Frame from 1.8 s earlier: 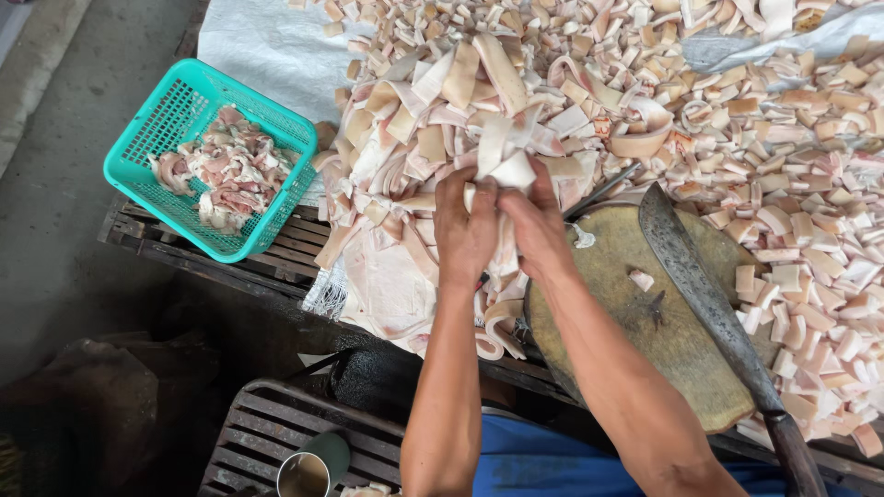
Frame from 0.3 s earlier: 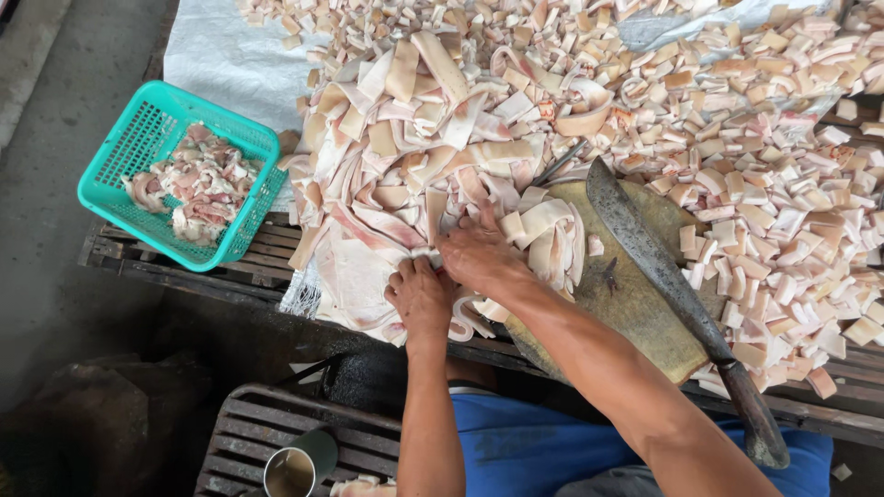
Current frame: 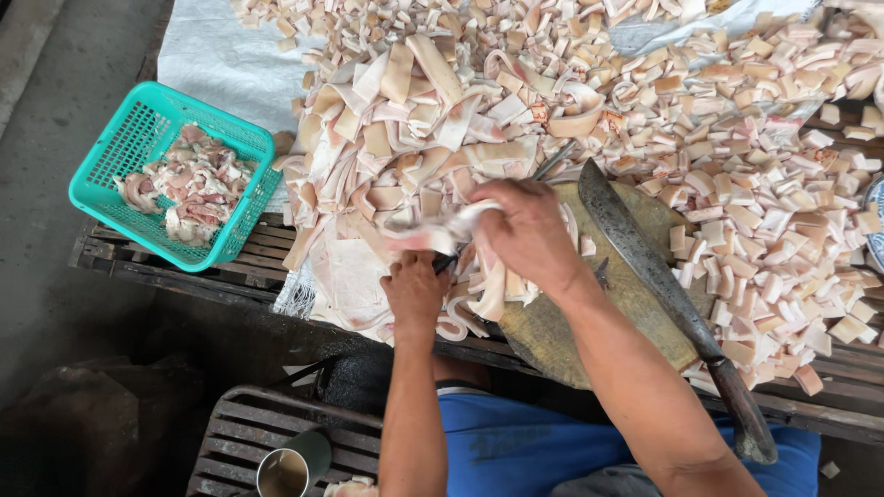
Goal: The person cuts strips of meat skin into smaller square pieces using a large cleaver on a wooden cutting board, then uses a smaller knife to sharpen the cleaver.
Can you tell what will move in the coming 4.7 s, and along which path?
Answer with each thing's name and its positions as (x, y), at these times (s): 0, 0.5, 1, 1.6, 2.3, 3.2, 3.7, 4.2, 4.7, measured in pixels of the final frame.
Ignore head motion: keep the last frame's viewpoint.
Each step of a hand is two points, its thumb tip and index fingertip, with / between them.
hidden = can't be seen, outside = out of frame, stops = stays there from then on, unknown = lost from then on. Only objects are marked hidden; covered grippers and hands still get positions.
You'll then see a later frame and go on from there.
large cleaver: (670, 294) (670, 294) (670, 294) (677, 323) (781, 247) (875, 415) (636, 405) outside (566, 371)
sharpening steel with red and black handle: (539, 173) (463, 217) (468, 177) (511, 231) (645, 289) (632, 366) (690, 315) (743, 376) (726, 340)
pink-streaked pork skin strip: (445, 232) (459, 249) (456, 273) stops
left hand: (444, 275)/(424, 258) (409, 265)/(397, 248) (416, 293)/(415, 276) (512, 318)/(515, 310) (592, 375)/(573, 371) (591, 455)/(586, 462) (647, 418)/(634, 426) (656, 478)/(646, 469) (657, 438)/(647, 453)
right hand: (486, 208)/(472, 202) (530, 230)/(519, 214) (555, 263)/(566, 223) (716, 416)/(705, 394) (737, 412)/(745, 399) (864, 412)/outside (700, 491)/(708, 477) outside (712, 442)/(727, 429)

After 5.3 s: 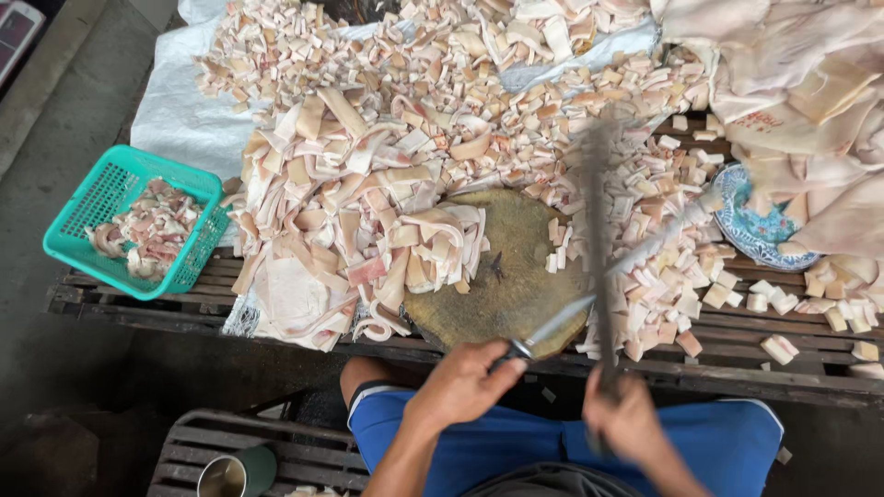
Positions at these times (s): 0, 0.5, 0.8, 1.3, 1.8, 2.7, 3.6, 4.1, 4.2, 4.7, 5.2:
large cleaver: (601, 276) (539, 328) (475, 345) (703, 225) (591, 286) (556, 299) (553, 305) (656, 268) (651, 271) (544, 318) (550, 329)
sharpening steel with red and black handle: (594, 294) (535, 275) (573, 302) (600, 320) (532, 300) (375, 184) (398, 211) stops
long pale pork skin strip: hidden hidden hidden hidden hidden (435, 216) (466, 205) (538, 208) (542, 255) (513, 305) (505, 314)
left hand: (515, 369)/(510, 369) (496, 351)/(491, 365) (504, 386)/(495, 401) (529, 381)/(527, 377) (474, 381)/(472, 390) (368, 246)/(357, 251) (445, 215)/(442, 209) (508, 208)/(507, 172) (500, 254)/(492, 233) (480, 320)/(476, 313) (466, 315)/(464, 305)
right hand: (586, 404)/(591, 399) (570, 422)/(580, 417) (591, 380)/(600, 364) (610, 383)/(613, 380) (662, 341)/(687, 326) (559, 390)/(561, 382) (568, 358)/(561, 360) (658, 350)/(653, 340) (655, 358)/(656, 332) (593, 398)/(587, 349) (612, 418)/(606, 370)

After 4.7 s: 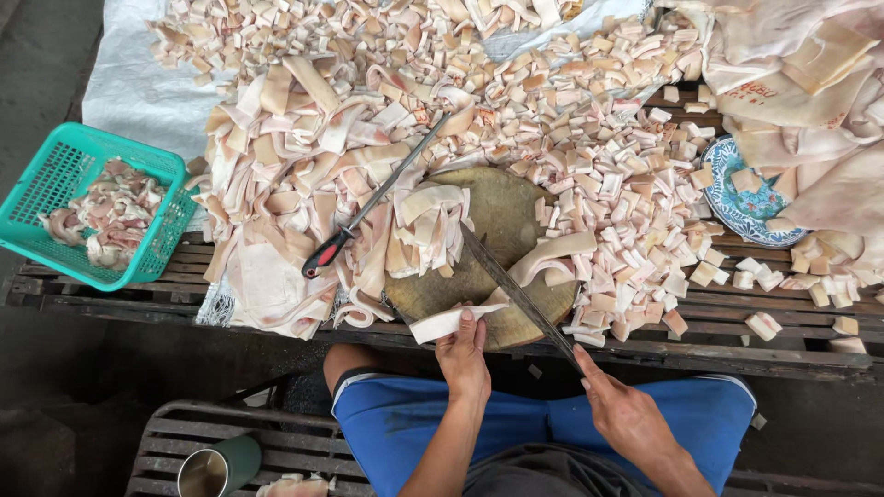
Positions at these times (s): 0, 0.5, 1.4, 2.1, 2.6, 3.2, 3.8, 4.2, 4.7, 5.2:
large cleaver: (532, 311) (538, 321) (523, 331) (607, 327) (562, 334) (536, 354) (593, 326) (544, 304) (575, 302) (610, 304)
long pale pork skin strip: (500, 297) (492, 306) (463, 322) (539, 258) (485, 309) (490, 334) (434, 305) (459, 296) (464, 311) (492, 288)
left hand: (466, 315)/(462, 307) (452, 311)/(450, 299) (428, 328)/(426, 323) (522, 262)/(520, 240) (455, 326)/(439, 320) (471, 359)/(453, 358) (428, 296)/(413, 278) (462, 296)/(461, 268) (441, 310)/(435, 291) (537, 319)/(523, 266)
right hand: (583, 390)/(576, 341) (603, 410)/(597, 362) (603, 418)/(586, 368) (639, 415)/(652, 374) (615, 426)/(618, 380) (620, 440)/(610, 400) (638, 420)/(644, 372) (599, 405)/(603, 359) (620, 404)/(629, 358) (640, 399)/(653, 353)

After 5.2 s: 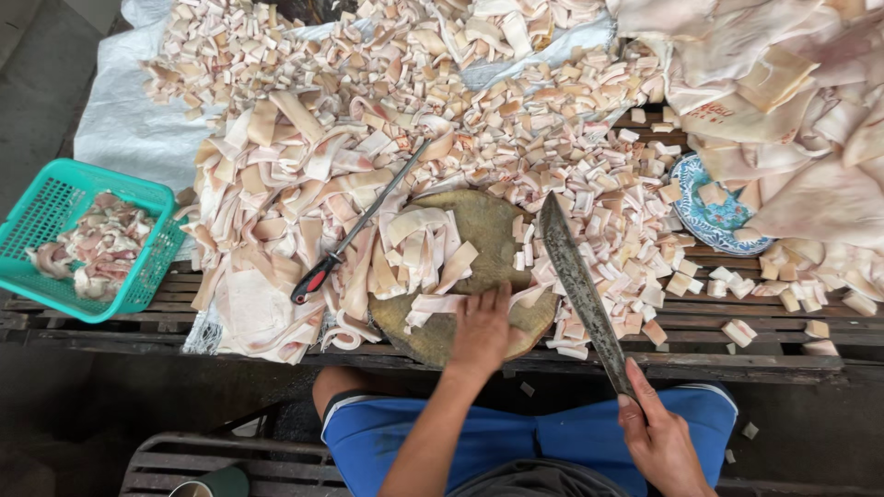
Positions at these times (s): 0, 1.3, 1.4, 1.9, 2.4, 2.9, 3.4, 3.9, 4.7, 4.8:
large cleaver: (591, 315) (644, 249) (646, 254) (577, 302) (562, 307) (617, 286) (630, 282) (627, 269) (572, 315) (558, 317)
long pale pork skin strip: (477, 302) (544, 289) (541, 288) (535, 308) (526, 313) (531, 309) (531, 309) (538, 304) (536, 310) (535, 310)
left hand: (521, 331)/(506, 280) (527, 305)/(535, 269) (525, 301)/(528, 292) (497, 345)/(524, 314) (500, 350)/(505, 314) (504, 342)/(506, 312) (511, 341)/(508, 316) (517, 334)/(511, 318) stops
right hand: (623, 407)/(634, 362) (657, 310)/(665, 266) (660, 318)/(672, 275) (611, 382)/(613, 335) (614, 398)/(606, 347) (642, 386)/(663, 356) (657, 393)/(687, 365) (669, 385)/(685, 343) (621, 409)/(620, 367) (618, 408)/(609, 358)

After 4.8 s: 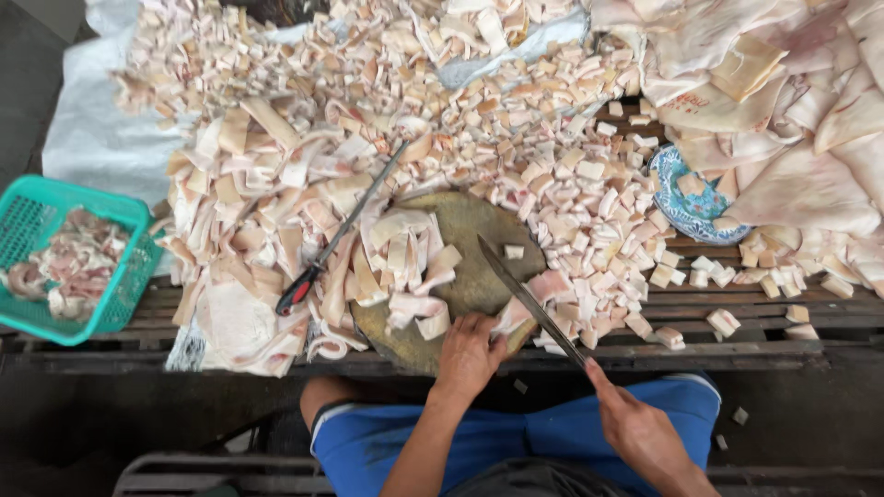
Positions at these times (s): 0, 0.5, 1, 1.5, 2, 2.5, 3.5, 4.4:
large cleaver: (541, 318) (529, 326) (532, 341) (531, 342) (626, 254) (585, 296) (620, 283) (592, 274)
short pink and white pork skin strip: (418, 311) (418, 311) (418, 311) (435, 312) (436, 317) (523, 305) (512, 312) (521, 299)
left hand: (502, 339)/(494, 325) (505, 337)/(495, 326) (502, 352)/(488, 331) (436, 324)/(434, 292) (433, 326)/(425, 311) (498, 308)/(499, 304) (486, 329)/(487, 324) (499, 321)/(494, 305)
right hand: (603, 407)/(592, 357) (597, 421)/(581, 367) (591, 432)/(574, 383) (611, 437)/(596, 385) (651, 334)/(659, 294) (613, 381)/(625, 335) (628, 392)/(652, 363) (628, 378)/(643, 337)

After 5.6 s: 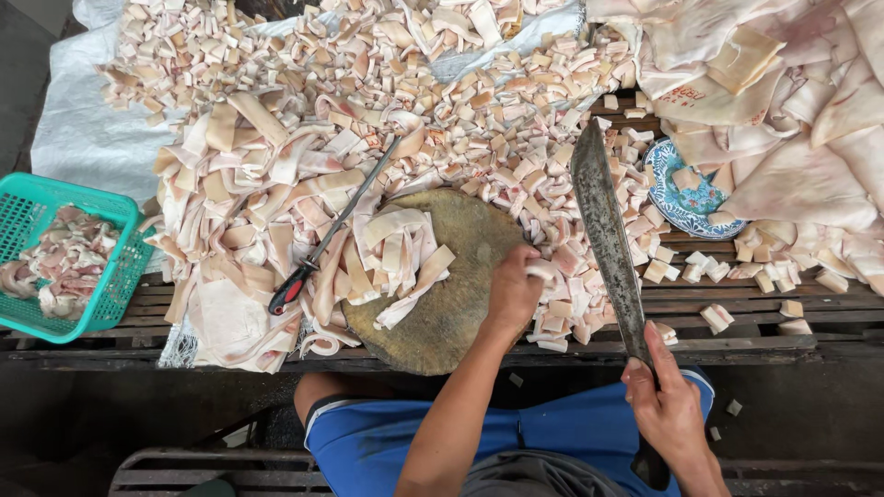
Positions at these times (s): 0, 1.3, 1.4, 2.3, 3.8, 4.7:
large cleaver: (617, 269) (623, 272) (647, 265) (536, 318) (651, 249) (555, 296)
short pink and white pork skin strip: (540, 269) (503, 310) (503, 310) (494, 325) hidden hidden
tan and white pork skin strip: (417, 286) (417, 286) (417, 286) (417, 286) (475, 290) (507, 305)
left hand: (539, 272)/(538, 253) (491, 329)/(484, 312) (491, 329)/(485, 312) (497, 331)/(484, 324) (478, 293)/(486, 290) (514, 321)/(514, 292)
right hand: (632, 368)/(650, 326) (649, 395)/(674, 363) (643, 399)/(674, 372) (604, 416)/(596, 364) (665, 324)/(680, 283) (595, 382)/(599, 334)

